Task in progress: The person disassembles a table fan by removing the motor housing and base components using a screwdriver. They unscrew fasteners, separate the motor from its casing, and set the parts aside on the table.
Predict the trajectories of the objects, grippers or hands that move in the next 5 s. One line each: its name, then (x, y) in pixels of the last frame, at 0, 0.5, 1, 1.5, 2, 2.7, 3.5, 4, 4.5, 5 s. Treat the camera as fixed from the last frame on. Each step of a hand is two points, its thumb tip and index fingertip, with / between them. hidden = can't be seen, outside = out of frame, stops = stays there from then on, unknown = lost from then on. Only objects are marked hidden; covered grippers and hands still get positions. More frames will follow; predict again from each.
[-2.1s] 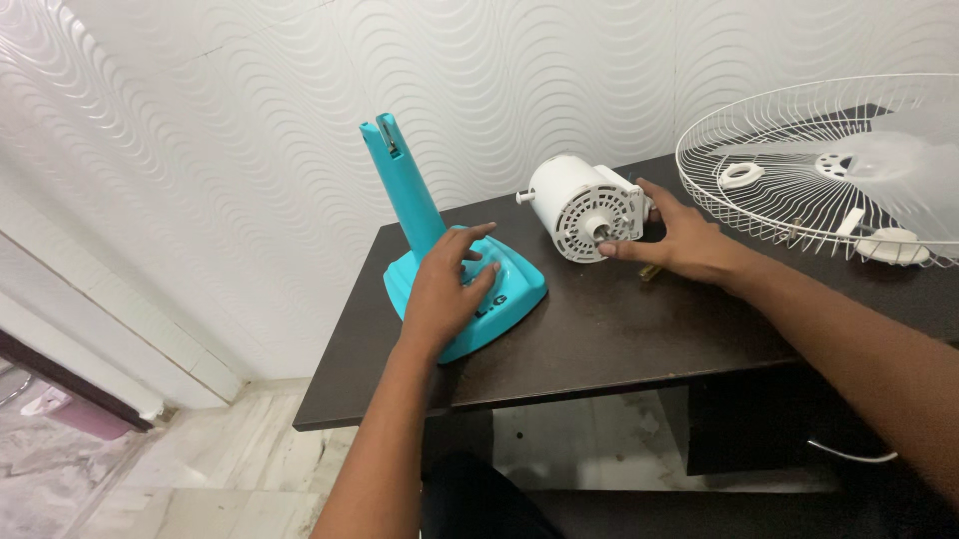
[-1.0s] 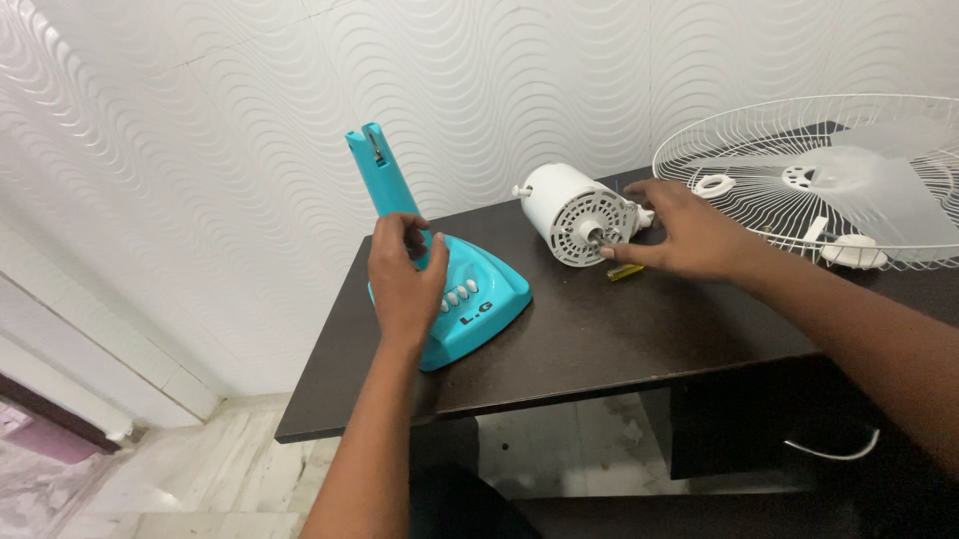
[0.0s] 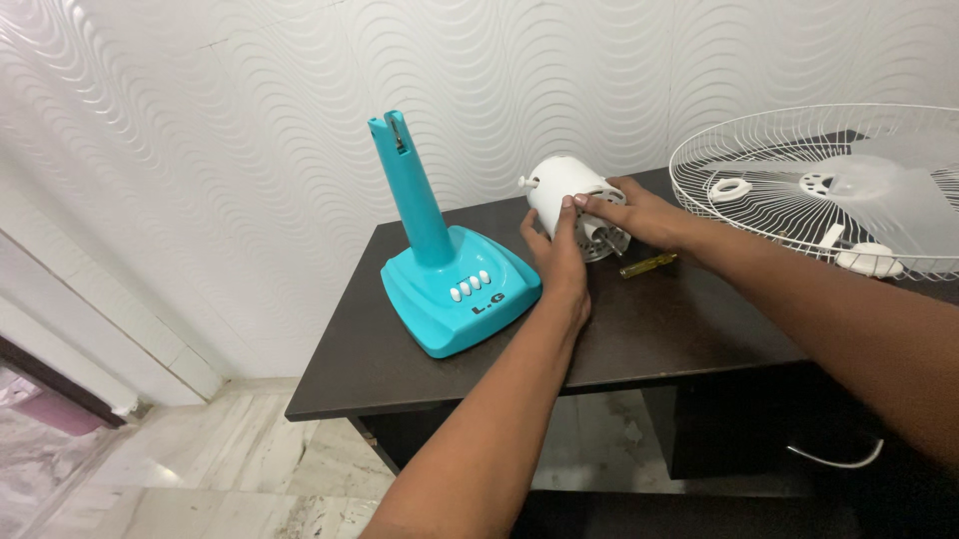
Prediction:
white fan motor: (578, 204) (650, 106) (774, 136) (753, 159) (749, 167) (741, 177) stops
turquoise fan base: (451, 271) (451, 271) (451, 271) (451, 271) (451, 271) (451, 271) (481, 225) (527, 236) (522, 234) (521, 218)
left hand: (566, 200)/(538, 209) (636, 128)/(594, 125) (783, 128)/(708, 113) (776, 145)/(687, 144) (726, 157)/(695, 123) (434, 228)/(379, 194) (487, 210)/(455, 183) (536, 191)/(515, 185) (482, 79)/(496, 80) (440, 203)/(457, 213)
right hand: (582, 199)/(611, 185) (656, 137)/(695, 81) (789, 149)/(818, 109) (774, 184)/(798, 134) (780, 190)/(796, 148) (630, 290)/(600, 259) (613, 278)/(586, 260) (592, 304)/(580, 225) (592, 296)/(580, 228) (591, 288)/(575, 224)

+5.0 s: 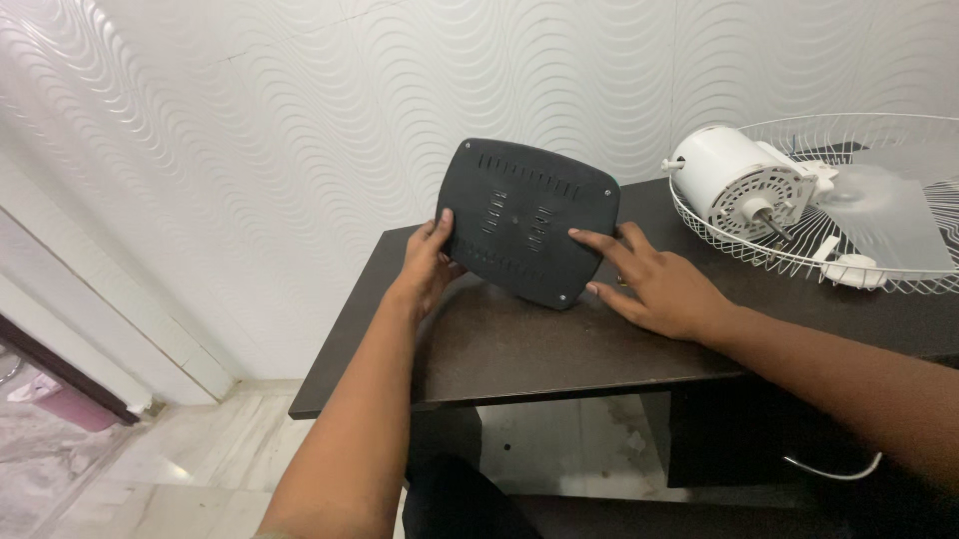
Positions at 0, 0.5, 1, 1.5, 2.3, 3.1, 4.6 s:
turquoise fan base: (524, 223) (513, 204) (538, 187) (545, 192) (552, 196) stops
yellow screwdriver: hidden (613, 252) (624, 263) (612, 275) (609, 277) (594, 274) (585, 277)
left hand: (446, 211)/(463, 221) (481, 162)/(463, 165) (555, 232)/(539, 223) stops
right hand: (595, 290)/(578, 229) (622, 272)/(594, 240) (607, 274)/(609, 260) (605, 279)/(597, 269) (598, 286)/(595, 274) (590, 259)/(618, 290) (590, 271)/(623, 279)

